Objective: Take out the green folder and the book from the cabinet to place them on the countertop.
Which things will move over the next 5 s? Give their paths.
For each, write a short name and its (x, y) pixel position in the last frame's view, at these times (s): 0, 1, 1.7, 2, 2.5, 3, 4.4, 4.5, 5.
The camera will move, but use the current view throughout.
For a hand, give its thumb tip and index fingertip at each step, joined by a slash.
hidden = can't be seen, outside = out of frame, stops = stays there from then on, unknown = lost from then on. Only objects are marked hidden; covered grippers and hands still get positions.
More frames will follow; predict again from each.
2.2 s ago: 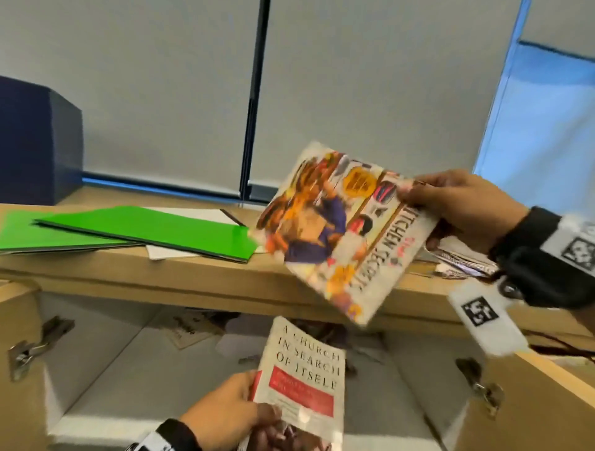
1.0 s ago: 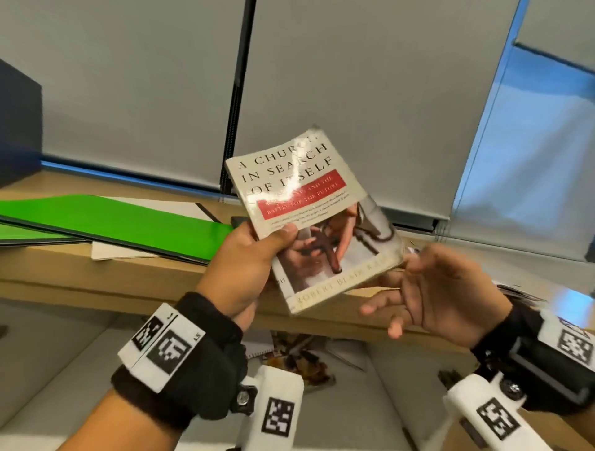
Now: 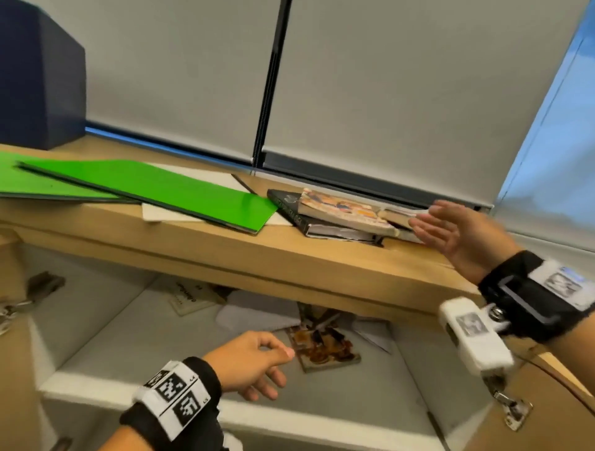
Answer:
white lined spiral notebook: (244, 318) (241, 318) (214, 368) (208, 390) (210, 381) (223, 396) (330, 227) (345, 230) (390, 245)
small white spiral notebook: (271, 307) (271, 307) (271, 307) (271, 307) (254, 344) (257, 339) hidden hidden hidden
left hand: (293, 349)/(289, 357) (222, 417)/(223, 387) (196, 339)/(207, 356) (202, 370)/(197, 382) (196, 364)/(191, 371) (201, 382)/(196, 383) (323, 195)/(318, 205) (334, 193)/(332, 201) (361, 200)/(369, 204)
right hand: (428, 210)/(423, 206) (234, 339)/(240, 317) (193, 349)/(189, 339) (190, 333)/(191, 331) (257, 343)/(277, 335) (264, 346)/(265, 332) (409, 200)/(390, 224) (416, 222)/(387, 247) (448, 256)/(412, 244)

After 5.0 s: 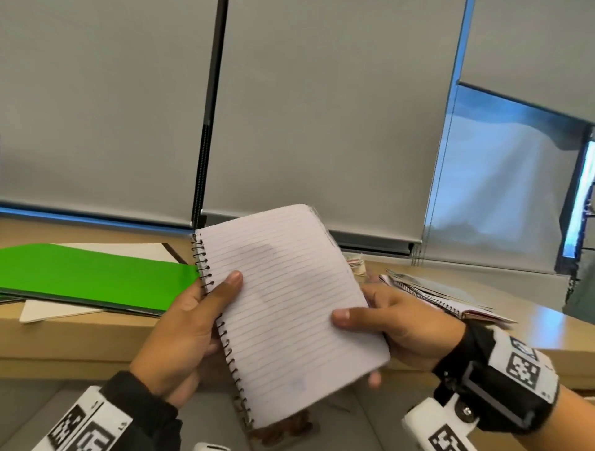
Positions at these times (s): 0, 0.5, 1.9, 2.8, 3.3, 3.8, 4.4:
white lined spiral notebook: (288, 312) (407, 247) hidden hidden hidden hidden hidden
second Kitchen Secrets cookbook: (284, 430) (284, 430) (269, 418) (247, 436) outside outside outside
left hand: (242, 276)/(259, 276) (263, 339)/(271, 340) outside outside outside outside outside
right hand: (333, 318)/(308, 308) (444, 240)/(441, 230) (264, 433)/(287, 416) outside/(285, 449) outside outside (181, 379)/(184, 393)

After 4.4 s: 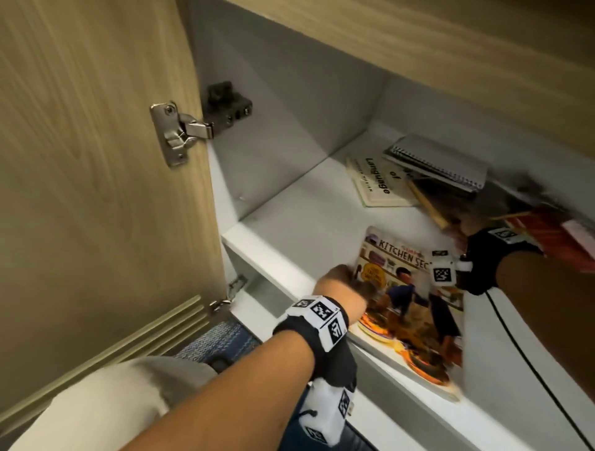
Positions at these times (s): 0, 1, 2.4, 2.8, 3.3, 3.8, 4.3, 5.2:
second Kitchen Secrets cookbook: (409, 307) (403, 447) hidden hidden outside outside hidden hidden
The Power of Language book: (381, 179) (381, 179) (381, 179) (381, 179) (381, 179) (381, 179) (381, 179) (398, 227)
left hand: (372, 282)/(365, 279) outside/(451, 411) unknown

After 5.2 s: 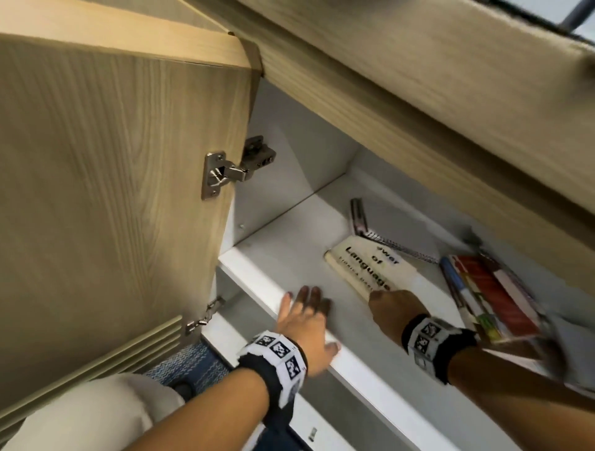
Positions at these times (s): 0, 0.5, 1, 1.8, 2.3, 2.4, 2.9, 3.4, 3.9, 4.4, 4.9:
The Power of Language book: (372, 265) (374, 334) (365, 344) (409, 327) (409, 327) (409, 327) (409, 327) hidden hidden hidden hidden
spiral notebook with purple back cover: (400, 232) (400, 232) (390, 271) (367, 344) (366, 350) (367, 351) (355, 327) (357, 342) (358, 349) (389, 391) hidden
green and orange book: hidden (349, 261) (349, 261) (378, 265) (367, 259) (369, 261) (393, 291) (398, 334) (397, 344) (401, 398) hidden
dark recipe booklet: hidden hidden hidden (339, 252) (339, 252) (339, 252) (339, 252) (339, 252) (384, 275) (466, 336) outside
left hand: (340, 339)/(331, 291) (356, 341)/(334, 325) (360, 341)/(339, 306) (345, 312)/(343, 320) (348, 309)/(344, 311) (347, 311)/(346, 313) (333, 292)/(309, 282) (339, 309)/(340, 299) (339, 310)/(341, 307) (405, 342)/(377, 353) unknown
right hand: (378, 303)/(378, 300) (381, 413)/(402, 415) (390, 308)/(393, 283) (392, 281)/(401, 267) (360, 266)/(394, 237) (359, 267)/(384, 243) (396, 292)/(409, 304) (392, 307)/(388, 315) (405, 287)/(428, 301) (491, 350)/(485, 365) outside

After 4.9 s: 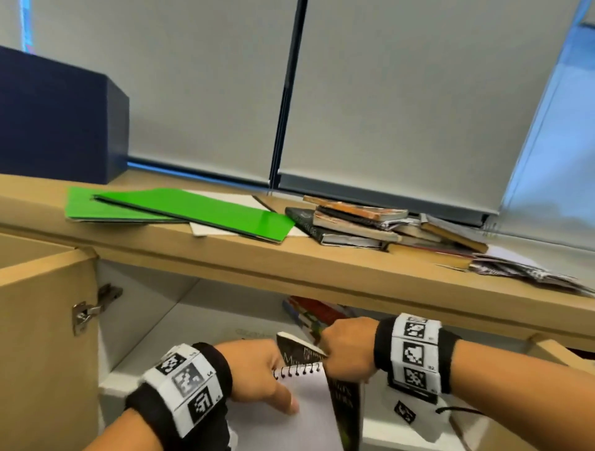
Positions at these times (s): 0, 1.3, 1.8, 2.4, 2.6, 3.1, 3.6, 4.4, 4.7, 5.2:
spiral notebook with purple back cover: (293, 414) (385, 209) (405, 220) (354, 189) (364, 184) (404, 189) (401, 213) stops
green and orange book: hidden (423, 204) (446, 220) (462, 233) stops
dark recipe booklet: (330, 381) (515, 239) hidden hidden hidden hidden hidden hidden hidden hidden
left hand: (300, 405)/(274, 397) (367, 165)/(367, 166) (380, 176)/(384, 180) (316, 167)/(330, 165) (331, 168)/(341, 164) (366, 228)/(364, 228) (310, 271)/(319, 274) (227, 369)/(214, 371) (229, 361)/(216, 374) (233, 358)/(219, 376)
right hand: (327, 362)/(344, 373) (512, 236)/(519, 264) (457, 191)/(438, 212) (463, 205)/(458, 244) (421, 192)/(402, 212) (419, 196)/(413, 196) (356, 244)/(348, 252) (253, 370)/(261, 370) (258, 350)/(261, 360) (304, 328)/(314, 320)

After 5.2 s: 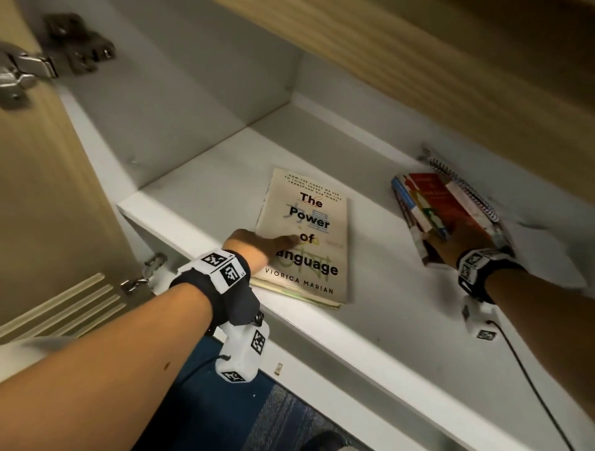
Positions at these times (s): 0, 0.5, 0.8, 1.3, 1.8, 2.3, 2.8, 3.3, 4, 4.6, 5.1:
The Power of Language book: (305, 234) (309, 236) (303, 250) (349, 417) hidden hidden hidden hidden hidden hidden hidden
thick red paperback: (435, 206) (428, 207) (390, 238) (497, 446) hidden hidden hidden hidden hidden hidden hidden
left hand: (298, 237)/(275, 248) (301, 235)/(276, 246) (300, 257)/(267, 261) (349, 378)/(299, 314) unknown
right hand: (417, 230)/(436, 223) (417, 231)/(428, 213) (374, 281)/(380, 266) (529, 411)/(529, 394) unknown

